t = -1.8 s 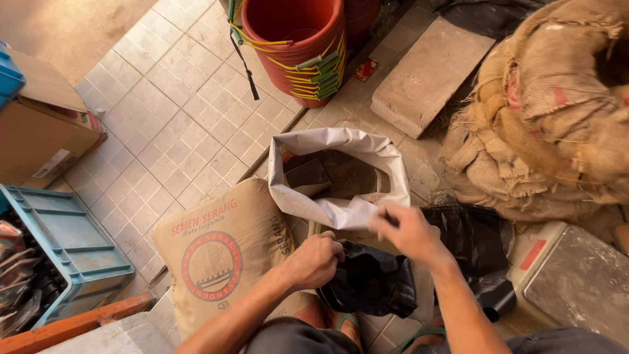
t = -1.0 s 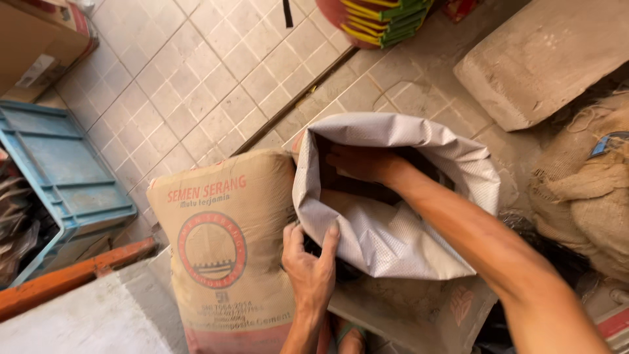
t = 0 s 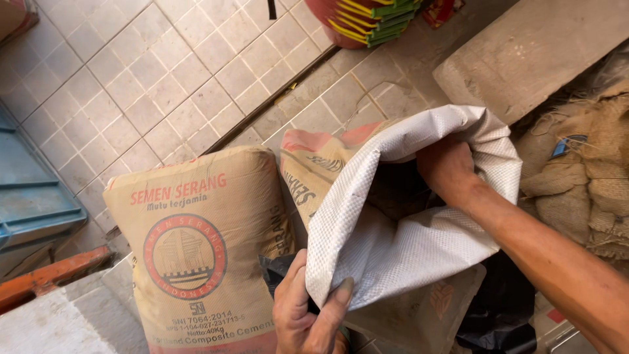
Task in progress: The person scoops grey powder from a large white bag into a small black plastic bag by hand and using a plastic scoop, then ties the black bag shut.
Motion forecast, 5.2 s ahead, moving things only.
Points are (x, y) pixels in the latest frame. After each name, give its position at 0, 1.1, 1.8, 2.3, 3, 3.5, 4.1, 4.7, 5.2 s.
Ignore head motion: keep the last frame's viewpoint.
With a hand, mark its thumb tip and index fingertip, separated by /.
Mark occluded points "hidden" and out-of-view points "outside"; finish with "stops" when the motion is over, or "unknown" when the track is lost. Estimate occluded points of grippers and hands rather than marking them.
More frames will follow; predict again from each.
large white-lined cement sack: (393, 202) (395, 217) (376, 214) (381, 228) stops
white plastic scoop: hidden hidden hidden hidden (389, 209) (497, 283) (446, 331) (423, 284) (484, 348)
small black plastic bag: (280, 273) (282, 271) (277, 274) (289, 283) (339, 322) (430, 343) (396, 326) (392, 292) (388, 303)
left hand: (351, 290)/(324, 308) (360, 302)/(347, 301) (345, 283)/(340, 275) (336, 296)/(330, 282) outside/(357, 349) outside/(405, 330) outside/(399, 296) (362, 325)/(390, 284) (378, 352)/(363, 303)
right hand: (428, 156)/(425, 144) (370, 165)/(381, 168) (328, 180)/(334, 180) (346, 186)/(350, 171) (420, 222)/(430, 223) (544, 306)/(565, 315) (485, 353)/outside (403, 303)/(425, 290) outside

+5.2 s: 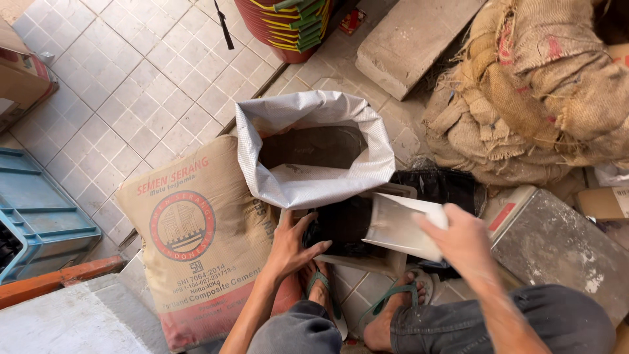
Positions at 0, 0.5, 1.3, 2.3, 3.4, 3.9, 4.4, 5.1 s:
large white-lined cement sack: (314, 149) (314, 149) (324, 135) (348, 121) (323, 89) (356, 113) (375, 116) (361, 111)
white plastic scoop: (405, 226) (330, 140) (336, 128) hidden (351, 117) (357, 143) (362, 140) (369, 137)
small black plastic bag: (342, 226) (356, 228) stops
left hand: (329, 249)/(317, 220) (233, 150)/(230, 141) (255, 125)/(260, 126) (276, 79)/(288, 75) (292, 135)/(293, 132) (316, 116)/(319, 137) (321, 115)/(325, 142) (304, 110)/(300, 119)
right hand: (417, 225)/(443, 236) (326, 144)/(354, 145) (333, 136)/(352, 131) (347, 100)/(349, 102) (355, 121)/(358, 107) (366, 148)/(380, 143) (352, 155)/(363, 155) (358, 149)/(359, 150)

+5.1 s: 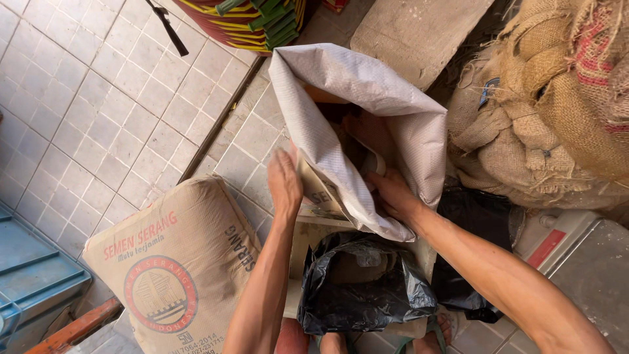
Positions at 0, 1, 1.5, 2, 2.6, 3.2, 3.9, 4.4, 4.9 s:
large white-lined cement sack: (359, 138) (349, 136) (349, 136) (349, 136) (349, 136) (352, 137) (366, 139) (380, 142) (386, 134)
white plastic scoop: (371, 162) (396, 205) (394, 285) (376, 269) (407, 189) (334, 97) (335, 113) hidden hidden
small black plastic bag: (366, 283) (366, 283) (344, 287) (341, 274) (354, 275) stops
left hand: (281, 153)/(280, 152) (347, 309)/(294, 258) (311, 283)/(312, 285) (322, 293)/(324, 303) (320, 259)/(277, 231) (288, 243)/(290, 218) (280, 158)/(289, 170) (290, 170)/(293, 175) (283, 167)/(288, 162)
right hand: (359, 181)/(359, 178) (428, 243)/(424, 230) (418, 310)/(425, 294) (373, 303)/(380, 276) (418, 226)/(469, 193) (348, 114)/(341, 82) (330, 127)/(333, 101) (326, 161)/(340, 165) (318, 165)/(321, 158)

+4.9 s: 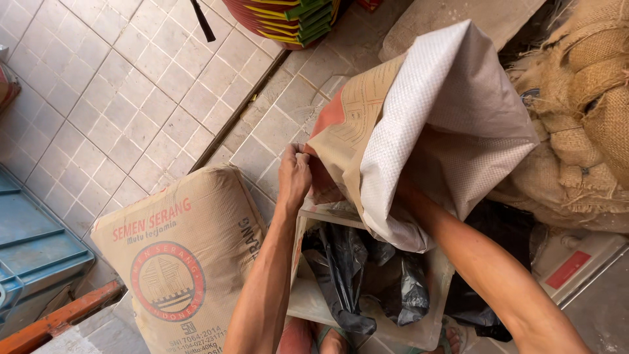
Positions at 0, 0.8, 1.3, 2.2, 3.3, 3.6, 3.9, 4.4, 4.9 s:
large white-lined cement sack: (418, 138) (400, 151) (400, 151) (400, 151) (397, 152) (386, 159) (377, 176) (379, 174) (376, 191)
white plastic scoop: hidden (407, 192) (412, 267) (390, 256) hidden hidden hidden hidden (425, 232)
small black plastic bag: (369, 275) (369, 275) (354, 282) (352, 271) (364, 274) stops
left hand: (307, 163)/(311, 158) (329, 277)/(322, 278) (338, 343)/(333, 340) (312, 297)/(310, 309) (288, 240)/(281, 197) (284, 236)/(279, 192) (296, 225)/(296, 187) (282, 212)/(273, 180) (352, 302)/(298, 264)
right hand: (339, 164)/(342, 157) (440, 216)/(441, 209) (448, 292)/(451, 279) (389, 302)/(391, 274) (426, 114)/(427, 108) (365, 116)/(372, 120) (393, 142)/(401, 129) (388, 169)/(388, 154) (454, 247)/(457, 225)

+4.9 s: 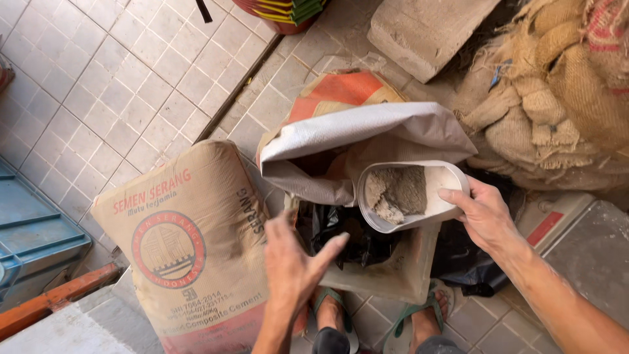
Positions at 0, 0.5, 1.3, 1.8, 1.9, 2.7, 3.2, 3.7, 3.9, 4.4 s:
white plastic scoop: (411, 195) (375, 227) (406, 208) (363, 137) (350, 132) stops
small black plastic bag: (352, 236) (342, 235) (347, 235) (357, 239) (355, 236) (355, 247) outside outside outside outside
left hand: (342, 242)/(291, 213) (312, 245)/(322, 261) (319, 246)/(323, 251) (318, 248)/(320, 256) (317, 248)/(319, 256) (315, 237)/(313, 248) outside outside outside outside
right hand: (435, 195)/(438, 179) (394, 243)/(409, 239) (427, 238)/(456, 219) (371, 155)/(399, 139) (374, 168)/(402, 148) (405, 264)/(413, 273) outside outside outside outside

